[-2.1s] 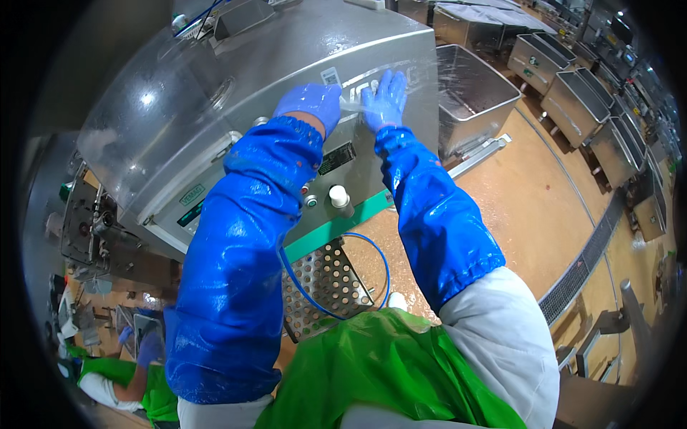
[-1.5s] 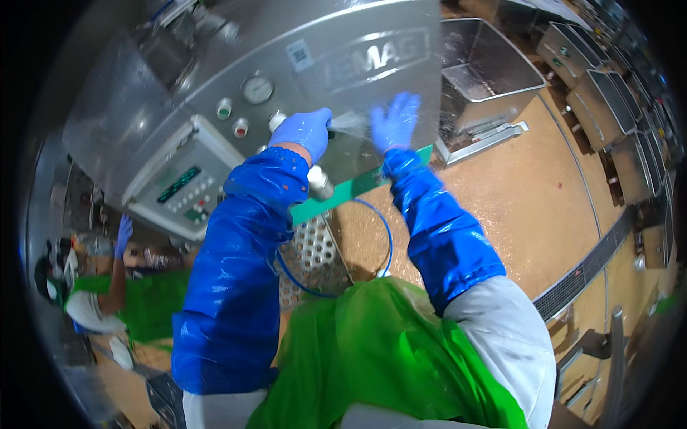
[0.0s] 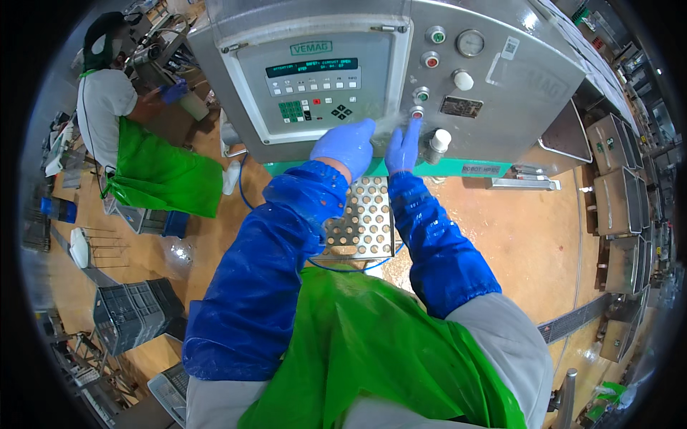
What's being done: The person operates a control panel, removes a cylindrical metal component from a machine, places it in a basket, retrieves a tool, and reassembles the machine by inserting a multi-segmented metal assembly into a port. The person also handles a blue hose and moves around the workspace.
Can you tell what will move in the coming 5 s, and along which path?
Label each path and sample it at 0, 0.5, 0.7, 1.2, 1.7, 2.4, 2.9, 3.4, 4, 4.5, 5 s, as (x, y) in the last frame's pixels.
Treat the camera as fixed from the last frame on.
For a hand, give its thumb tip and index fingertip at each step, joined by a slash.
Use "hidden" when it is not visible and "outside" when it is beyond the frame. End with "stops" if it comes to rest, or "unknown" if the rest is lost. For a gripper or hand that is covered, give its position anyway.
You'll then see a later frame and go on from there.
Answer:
blue water hose: (349, 270) (330, 275) (333, 279) (311, 279) (399, 199) (323, 270) (337, 288) (385, 293) (350, 298) (284, 165) (284, 165)
left hand: (362, 139)/(365, 133) (285, 122)/(286, 119) (267, 136)/(269, 133) (245, 139)/(246, 134) (293, 183)/(297, 180) (280, 217)/(295, 229) (291, 288)/(292, 269) (280, 315)/(285, 301) (245, 288)/(246, 293) (235, 305)/(235, 313) (223, 292)/(223, 301)
right hand: (401, 128)/(419, 119) (323, 115)/(319, 89) (306, 124)/(286, 113) (284, 112)/(264, 102) (281, 261)/(277, 258) (265, 206)/(277, 202) (357, 217)/(348, 230) (462, 196)/(465, 186) (392, 253)/(396, 258) (390, 256)/(393, 255) (391, 243)/(396, 249)

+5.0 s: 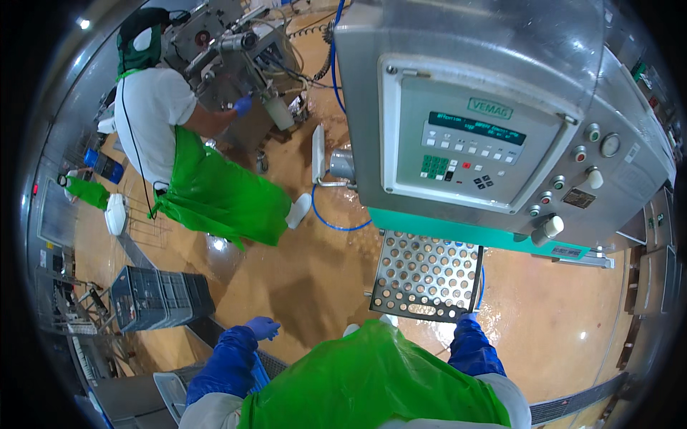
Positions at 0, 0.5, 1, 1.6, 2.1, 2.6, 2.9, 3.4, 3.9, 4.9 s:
left hand: (278, 326)/(275, 334) (258, 294)/(258, 300) (232, 251)/(234, 259) (225, 271)/(228, 279) (238, 270)/(241, 278) (237, 260)/(239, 267) (234, 261)/(237, 267) (236, 226)/(240, 232) (234, 224)/(235, 233) (186, 233)/(191, 240)
right hand: (463, 307)/(465, 312) (484, 293)/(498, 294) (460, 174)/(473, 153) (377, 46)/(367, 31) (329, 39)/(325, 27) (339, 37)/(329, 27) (344, 32)/(337, 24) (349, 34)/(337, 22) (347, 42)/(331, 28) (359, 103)/(374, 98)

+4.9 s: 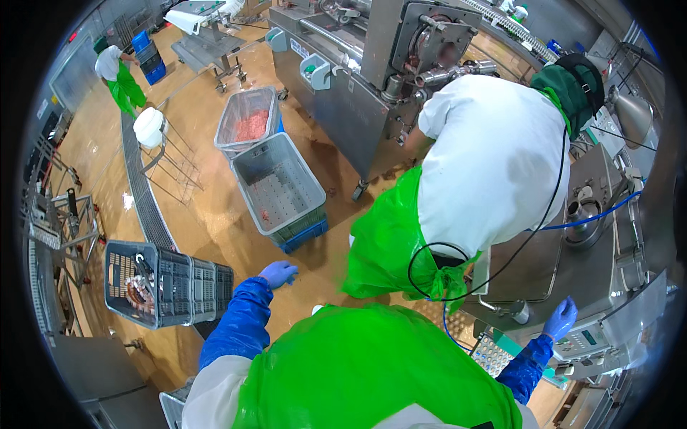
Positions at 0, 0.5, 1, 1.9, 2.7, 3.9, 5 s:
blue water hose: (445, 322) (445, 322) (445, 322) (445, 322) (445, 322) (445, 322) (523, 206)
large double-ended steel wrench: hidden hidden hidden (313, 85) (355, 210) (396, 201) (418, 213)
left hand: (295, 268)/(293, 274) (307, 132)/(308, 134) (335, 78)/(335, 77) (287, 104)/(289, 107) (348, 222)/(354, 218) (394, 210)/(390, 207) (424, 223)/(413, 219)
right hand: (567, 301)/(570, 299) (496, 347)/(496, 351) (382, 421)/(377, 423) (395, 393)/(392, 394) (377, 411)/(373, 411) (536, 255)/(535, 254) (558, 186)/(556, 188)

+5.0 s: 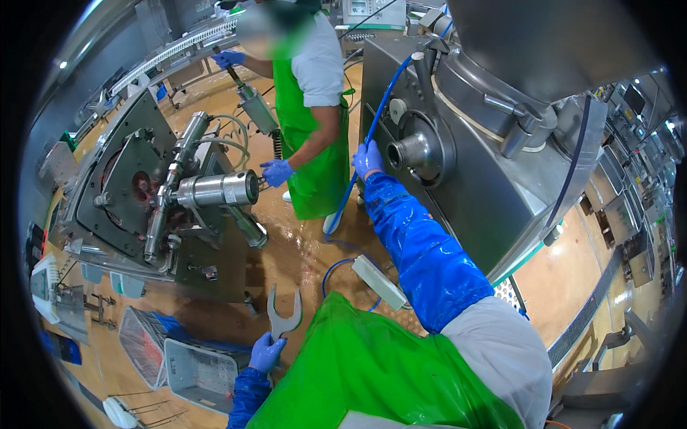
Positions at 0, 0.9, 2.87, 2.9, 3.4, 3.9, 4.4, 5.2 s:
blue water hose: (357, 174) (380, 263) stops
large double-ended steel wrench: (275, 338) (353, 106) (387, 109) (388, 107) (343, 108) (326, 196) (335, 223) (488, 240)
steel locking ring with lever handle: (433, 145) (433, 145) (436, 153) (438, 150) (417, 130) (411, 139) (427, 143) (427, 143)
left hand: (286, 340)/(278, 344) (374, 88)/(369, 102) (392, 114)/(386, 105) (389, 110)/(382, 102) (352, 107)/(343, 114) (334, 197)/(332, 205) (347, 233)/(346, 245) (495, 239)/(495, 228)
right hand: (356, 143)/(358, 143) (515, 158)/(518, 148) (492, 159)/(497, 156) (480, 163)/(486, 154) (419, 152)/(426, 127) (423, 139)/(416, 114) (400, 221)/(407, 192) (469, 258)/(452, 273)

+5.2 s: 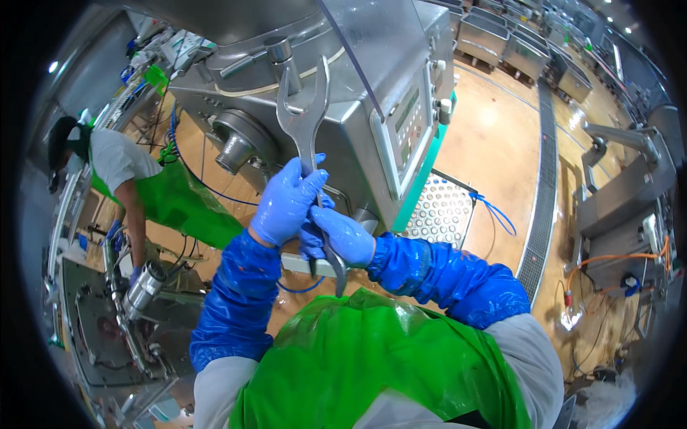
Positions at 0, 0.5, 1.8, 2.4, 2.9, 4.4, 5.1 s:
large double-ended steel wrench: (313, 182) (317, 138) (288, 116) stops
flanged cylindrical steel outlet nozzle: (236, 150) (236, 150) (246, 147) (253, 143) (253, 154) (257, 156) (244, 217)
left hand: (323, 176)/(325, 163) (286, 167)/(288, 152) (238, 159)/(222, 163) (246, 157)/(234, 162) (243, 163)/(240, 166) (234, 151)/(254, 151) (195, 225)/(223, 210)
right hand: (314, 210)/(309, 233) (319, 124)/(288, 139) (254, 161)/(252, 170) (255, 142)/(243, 150) (249, 144)/(241, 155) (255, 148)/(249, 153) (249, 241)/(245, 220)

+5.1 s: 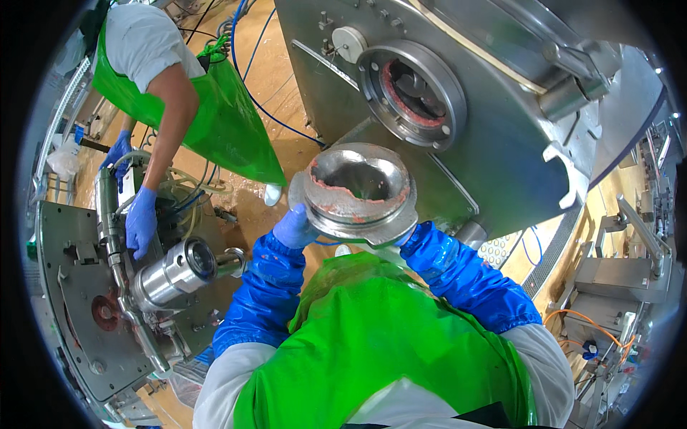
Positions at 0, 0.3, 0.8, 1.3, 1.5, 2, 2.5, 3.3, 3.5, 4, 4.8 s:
blue water hose: (322, 243) (322, 243) (322, 243) (322, 243) (322, 243) (549, 224) (540, 216) (556, 284) (549, 260) (533, 304) (542, 290)
flanged cylindrical steel outlet nozzle: (356, 193) (385, 244) (475, 289) (487, 273) (484, 250) (483, 228) (481, 234) (510, 233) (510, 233) (510, 233) (504, 231)
left hand: (293, 202)/(327, 174) (334, 236)/(352, 216) (455, 271)/(462, 267) (481, 266)/(481, 266) (480, 248)/(475, 246) (480, 224)/(474, 223) (479, 231)/(472, 228) (534, 273)/(528, 272) (538, 283)/(533, 276) (512, 253)/(506, 244) (490, 244)/(495, 228)
right hand: (357, 229)/(345, 191) (419, 303)/(392, 248) (505, 293)/(494, 283) (500, 275)/(495, 273) (497, 254)/(492, 251) (517, 220)/(520, 218) (518, 219)/(517, 221) (542, 267)/(541, 260) (532, 263)/(529, 256) (532, 269)/(528, 263) (533, 263)/(527, 259)

